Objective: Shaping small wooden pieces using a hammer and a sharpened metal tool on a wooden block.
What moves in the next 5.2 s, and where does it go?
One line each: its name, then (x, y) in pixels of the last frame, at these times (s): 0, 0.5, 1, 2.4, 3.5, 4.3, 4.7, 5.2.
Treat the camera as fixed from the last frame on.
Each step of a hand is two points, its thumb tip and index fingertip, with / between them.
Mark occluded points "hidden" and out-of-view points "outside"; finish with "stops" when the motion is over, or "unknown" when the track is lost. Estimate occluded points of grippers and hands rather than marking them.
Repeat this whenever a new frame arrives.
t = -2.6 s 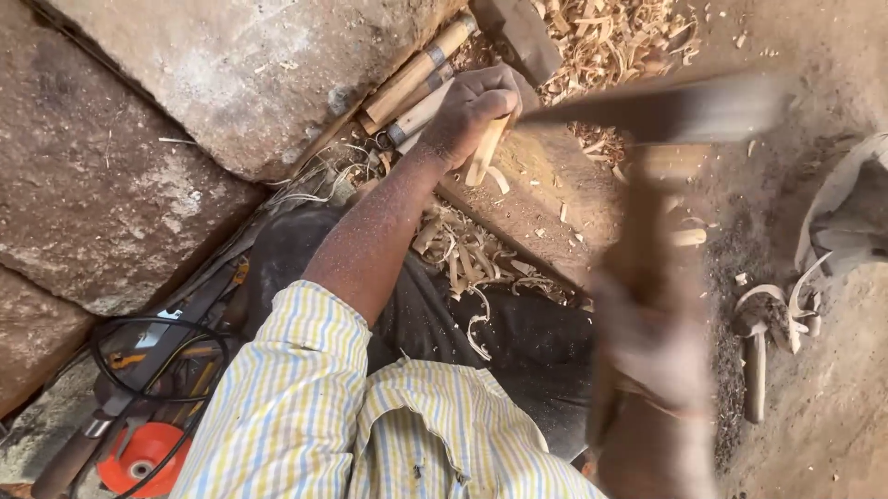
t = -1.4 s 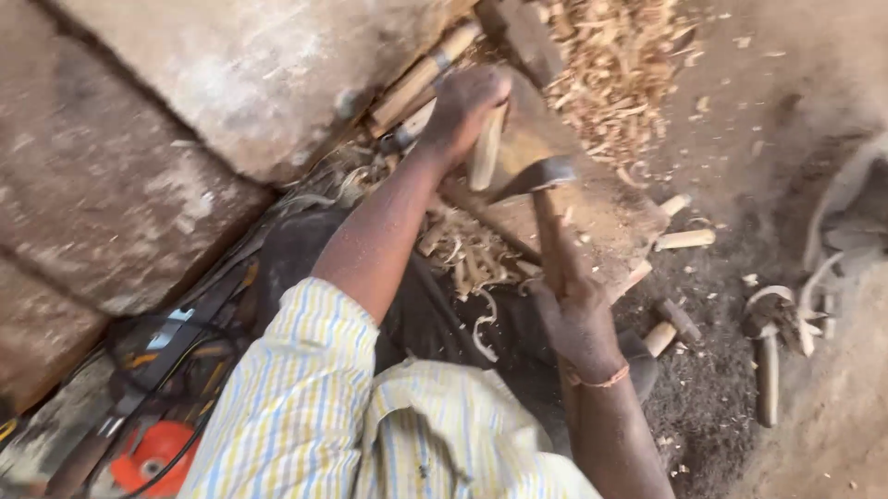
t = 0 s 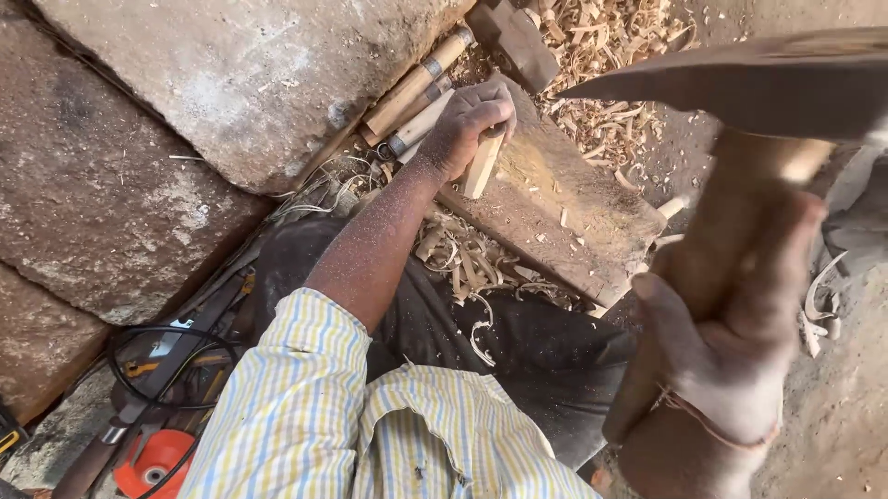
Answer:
adze with wooden handle: (742, 194) (684, 203) (734, 201) (587, 188) (533, 227) (621, 167) (562, 187) (536, 204)
left hand: (505, 108)/(498, 125) (500, 107)/(494, 122) (502, 109)/(496, 128) (501, 108)/(496, 122) (481, 69)/(496, 104) (496, 112)/(491, 124) (501, 116)/(495, 129) (505, 121)/(500, 135)
right hand: (640, 288)/(781, 196) (587, 281)/(655, 209) (615, 288)/(717, 217) (556, 275)/(597, 195) (521, 289)/(550, 219) (599, 273)/(653, 188) (570, 265)/(610, 199) (589, 276)/(639, 195)

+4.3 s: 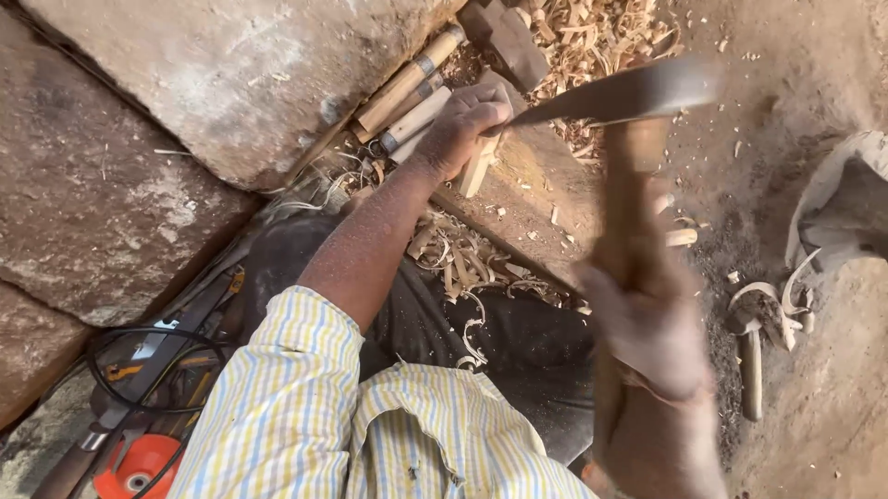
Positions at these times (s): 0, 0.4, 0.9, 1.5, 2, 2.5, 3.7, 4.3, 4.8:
adze with wooden handle: (629, 173) (568, 191) (543, 207) (581, 189) (566, 195) (579, 199) (531, 223) (562, 186) (568, 185)
left hand: (501, 115)/(496, 127) (505, 119)/(499, 132) (509, 124)/(503, 138) (516, 118)/(508, 128) (504, 108)/(500, 126) (494, 103)/(496, 120) (481, 78)/(493, 107) (498, 108)/(495, 122) (502, 117)/(493, 129)
right hand: (603, 276)/(661, 195) (573, 268)/(616, 205) (593, 280)/(646, 201) (565, 281)/(610, 207) (544, 282)/(579, 196) (561, 286)/(585, 216) (518, 293)/(549, 222) (571, 258)/(646, 157) (584, 264)/(655, 186)

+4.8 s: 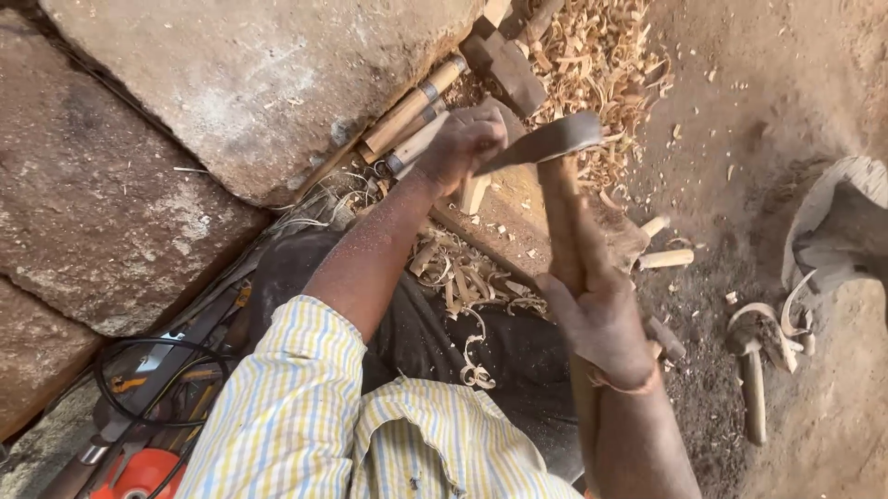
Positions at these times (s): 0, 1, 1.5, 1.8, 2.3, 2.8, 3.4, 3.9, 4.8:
adze with wooden handle: (562, 200) (536, 227) (519, 237) (627, 230) (631, 237) (526, 240) (580, 202) (559, 202) (579, 209)
short pale wooden handle piece: (475, 186) (485, 171) (476, 176) (473, 172) (474, 171) (469, 164) (474, 180) stops
left hand: (499, 136)/(491, 147) (499, 127)/(493, 143) (491, 125)/(494, 141) (487, 125)/(487, 138) (491, 126)/(491, 138) (478, 95)/(492, 123) (494, 131)/(492, 143) (497, 128)/(490, 140) (501, 126)/(493, 137)
right hand: (579, 276)/(644, 200) (540, 294)/(547, 223) (516, 299)/(529, 218) (546, 303)/(576, 229) (574, 299)/(646, 238) (511, 308)/(542, 240) (588, 287)/(662, 226) (587, 291)/(615, 216) (554, 284)/(604, 210)

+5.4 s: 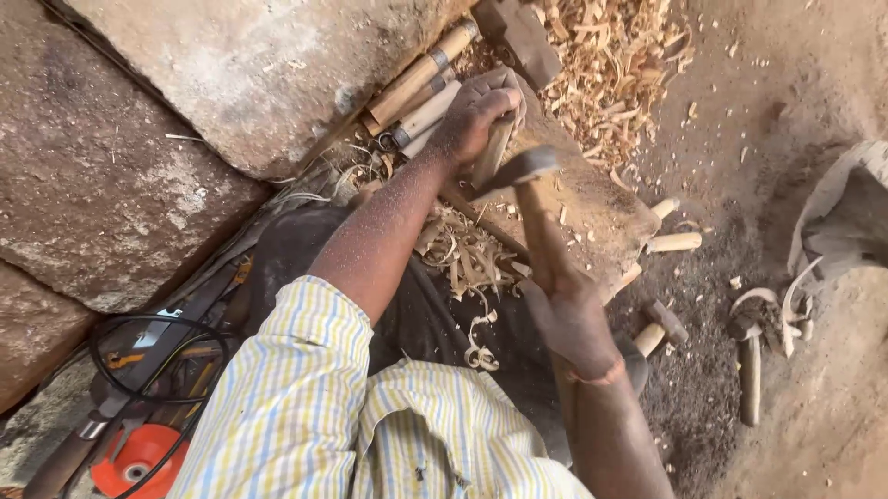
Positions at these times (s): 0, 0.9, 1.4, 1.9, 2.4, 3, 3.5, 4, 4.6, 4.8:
adze with wooden handle: (534, 215) (531, 207) (543, 194) (594, 178) (584, 180) (636, 189) (647, 195) (621, 198) (576, 204) (569, 201)
right hand: (539, 279)/(548, 200) (533, 285)/(549, 199) (534, 273)/(572, 196) (576, 264)/(638, 180) (564, 265)/(611, 189) (576, 276)/(641, 195) (580, 276)/(646, 199) (536, 271)/(567, 184) (563, 283)/(615, 209) (550, 280)/(590, 203)

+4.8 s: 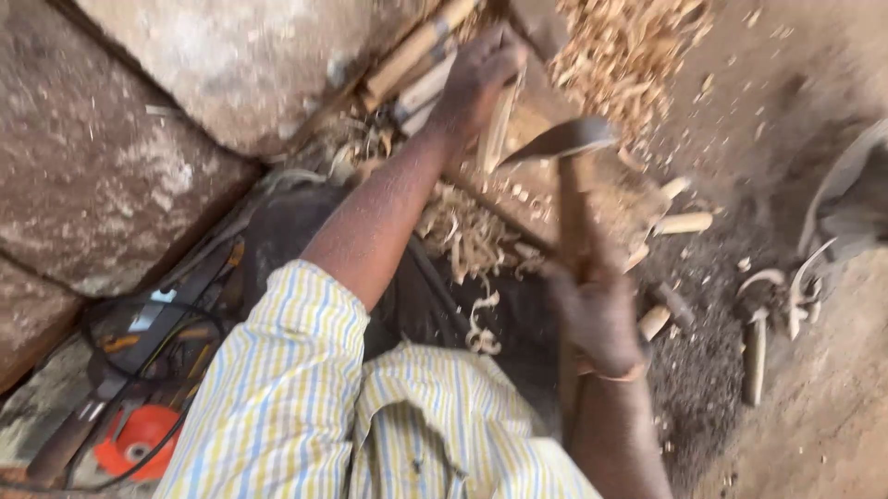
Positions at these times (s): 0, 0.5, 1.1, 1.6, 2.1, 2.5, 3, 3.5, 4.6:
adze with wooden handle: (574, 194) (553, 201) (548, 196) (712, 189) (698, 179) (808, 192) (721, 192) (650, 199) (542, 195)
left hand: (518, 64)/(510, 75) (521, 35)/(505, 65) (532, 53)/(523, 85) (538, 63)/(525, 84) (536, 70)/(521, 89) (542, 71)/(523, 92) (538, 73)/(522, 92) (531, 67)/(517, 87) (523, 60)/(513, 73)
right hand: (554, 275)/(597, 197) (535, 270)/(572, 199) (529, 265)/(565, 190) (631, 271)/(757, 193) (618, 262)/(717, 181) (662, 284)/(816, 210) (624, 273)/(741, 193) (598, 276)/(679, 203) (534, 261)/(558, 181)

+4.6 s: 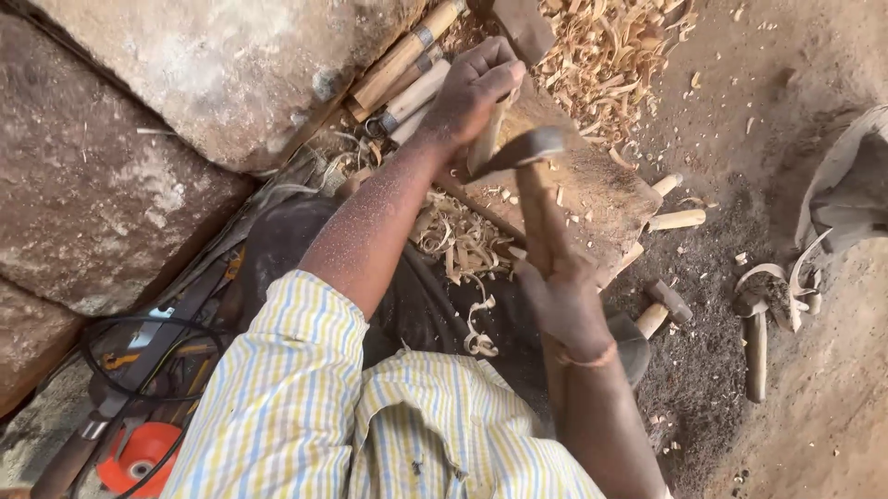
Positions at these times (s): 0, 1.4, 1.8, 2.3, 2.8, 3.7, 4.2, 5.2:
adze with wooden handle: (536, 200) (616, 171) (600, 170) (592, 173) (575, 174) (530, 205) (541, 199) (530, 195)
left hand: (516, 68)/(506, 81) (530, 83)/(519, 97) (529, 84)/(517, 99) (529, 87)/(515, 99) (522, 79)/(508, 91) (529, 77)/(518, 92) (520, 65)/(512, 82) (519, 70)/(500, 76)
right hand: (530, 264)/(551, 186) (570, 264)/(639, 187) (591, 263)/(665, 178) (569, 264)/(627, 186) (557, 262)/(606, 178) (575, 269)/(636, 192) (545, 265)/(577, 196) (533, 271)/(551, 196)

